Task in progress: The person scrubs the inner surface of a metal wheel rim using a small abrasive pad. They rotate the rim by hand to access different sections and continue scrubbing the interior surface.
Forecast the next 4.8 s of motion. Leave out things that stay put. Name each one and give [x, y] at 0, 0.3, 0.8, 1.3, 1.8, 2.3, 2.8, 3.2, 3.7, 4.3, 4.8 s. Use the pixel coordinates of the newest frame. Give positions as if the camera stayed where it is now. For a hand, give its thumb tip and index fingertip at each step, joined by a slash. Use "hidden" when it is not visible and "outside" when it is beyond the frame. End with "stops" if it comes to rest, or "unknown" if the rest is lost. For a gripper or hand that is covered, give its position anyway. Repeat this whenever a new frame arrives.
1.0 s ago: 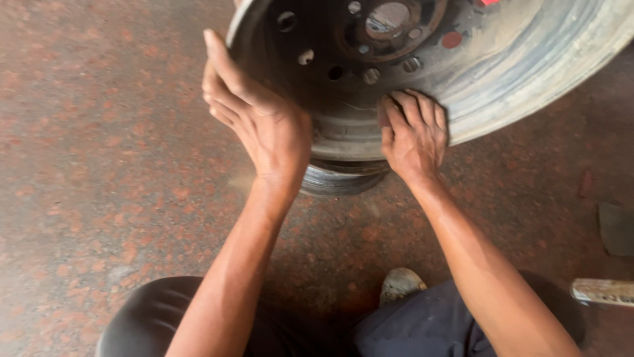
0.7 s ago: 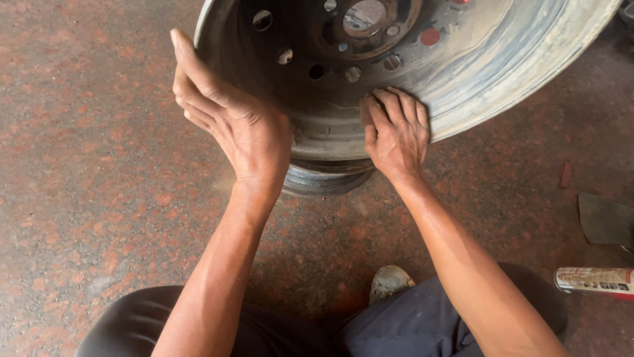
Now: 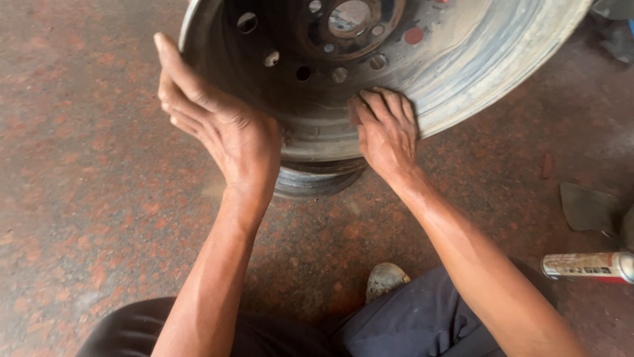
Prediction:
metal wheel rim: [379, 55] [374, 50] [376, 49] [373, 40] [369, 46] [380, 43] [378, 45] [379, 42] [378, 46] [364, 48] [385, 39]
small dark abrasive pad: [374, 101] [407, 81] [352, 102] [401, 74] [380, 99] [368, 108] [319, 105] [344, 106] [325, 104] [392, 84] [409, 77]
left hand: [229, 103]/[156, 56] [229, 102]/[163, 59] [236, 101]/[168, 56] [230, 105]/[167, 68] [229, 95]/[166, 60] [234, 92]/[167, 60] [237, 96]/[171, 66] [239, 92]/[165, 62] [233, 90]/[163, 62] [219, 101]/[149, 63] [217, 104]/[196, 75]
right hand: [364, 119]/[359, 97] [377, 104]/[373, 84] [355, 109]/[348, 91] [372, 108]/[365, 90] [367, 123]/[360, 105] [337, 131]/[336, 115] [321, 122]/[320, 116] [323, 130]/[328, 133] [326, 126]/[325, 119] [377, 112]/[378, 116] [382, 104]/[378, 88]

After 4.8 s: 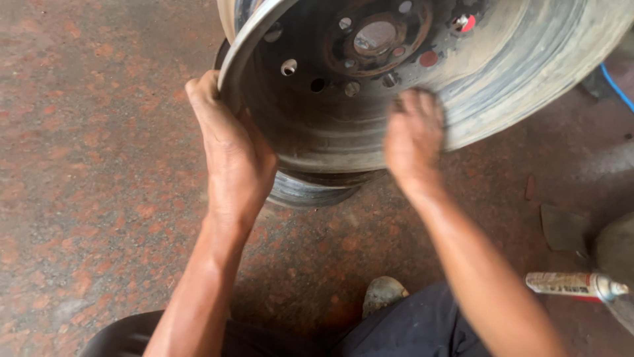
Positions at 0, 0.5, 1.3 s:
small dark abrasive pad: [416, 100] [352, 121] [395, 104]
left hand: [234, 113]/[221, 83] [242, 119]/[191, 90] [308, 154]/[298, 109]
right hand: [388, 123]/[384, 107] [350, 137]/[338, 124] [378, 128]/[368, 113]

